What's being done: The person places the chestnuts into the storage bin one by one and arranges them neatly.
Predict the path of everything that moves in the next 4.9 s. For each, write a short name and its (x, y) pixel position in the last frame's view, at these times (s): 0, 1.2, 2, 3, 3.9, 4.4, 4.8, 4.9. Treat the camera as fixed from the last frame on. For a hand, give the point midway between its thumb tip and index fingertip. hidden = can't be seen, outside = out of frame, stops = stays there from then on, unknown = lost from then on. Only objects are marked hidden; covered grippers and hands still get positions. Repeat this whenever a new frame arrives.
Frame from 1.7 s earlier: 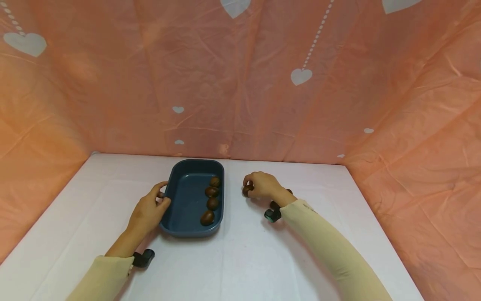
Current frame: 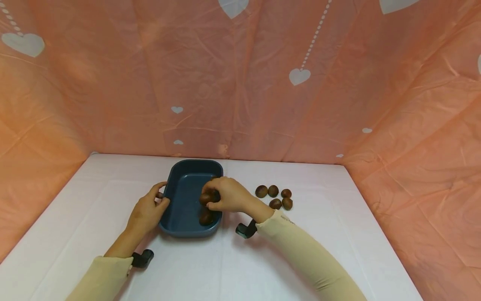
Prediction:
brown chestnut: (206, 199) (193, 213) stops
right hand: (202, 201) (190, 216) (190, 212) (197, 206) (242, 193) (266, 199) (272, 203) (272, 203)

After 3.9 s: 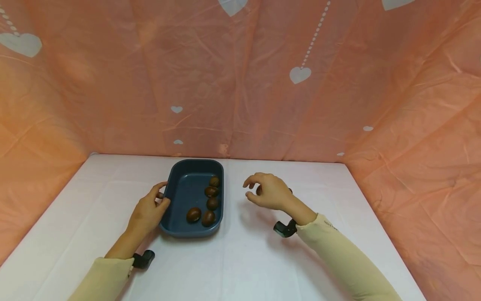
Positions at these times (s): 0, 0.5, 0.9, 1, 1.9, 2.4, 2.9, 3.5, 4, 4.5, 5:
brown chestnut: hidden hidden (276, 203) (276, 203) (276, 202) (263, 197) (245, 192) (221, 190) (204, 193) (197, 195) (198, 199)
right hand: (243, 192) (267, 199) (273, 202) (273, 203) (272, 205) (259, 200) (242, 194) (217, 192) (199, 195) (193, 197) (193, 199)

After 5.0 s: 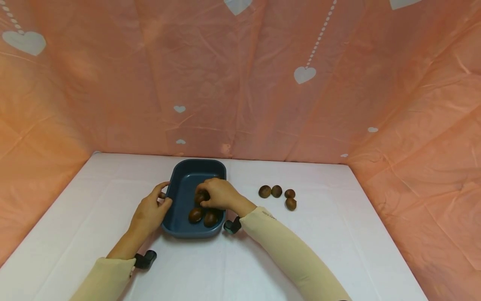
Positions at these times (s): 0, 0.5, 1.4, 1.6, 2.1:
right hand: (195, 199) (196, 202) (197, 203) (196, 201) (210, 195)

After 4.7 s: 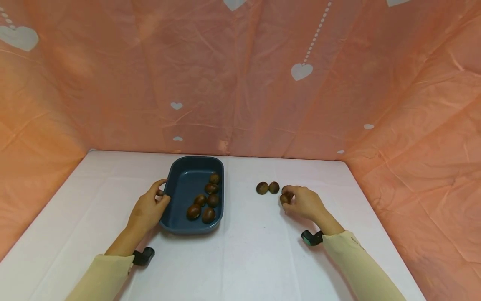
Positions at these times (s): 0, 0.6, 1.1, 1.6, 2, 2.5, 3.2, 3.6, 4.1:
brown chestnut: (286, 198) (266, 191) (245, 188) (224, 187) (211, 184) (201, 183) (199, 187) stops
right hand: (281, 200) (262, 194) (241, 190) (220, 190) (206, 186) (195, 185) stops

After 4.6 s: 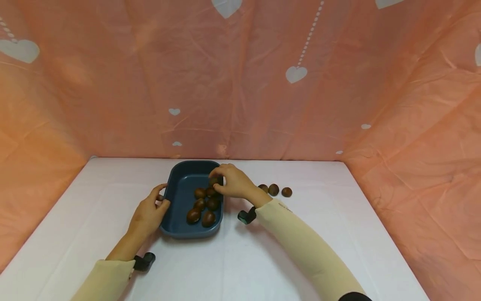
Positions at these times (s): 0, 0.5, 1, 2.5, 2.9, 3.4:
brown chestnut: (262, 189) hidden hidden (257, 185) (246, 179) (226, 174)
right hand: (209, 182) (229, 180) (248, 185) (252, 188) (240, 182) (220, 177)

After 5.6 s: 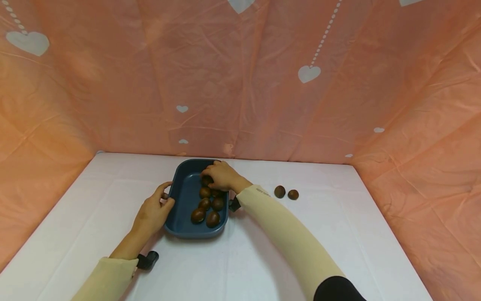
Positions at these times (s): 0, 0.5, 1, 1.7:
right hand: (201, 183) (201, 183) (201, 181) (221, 171)

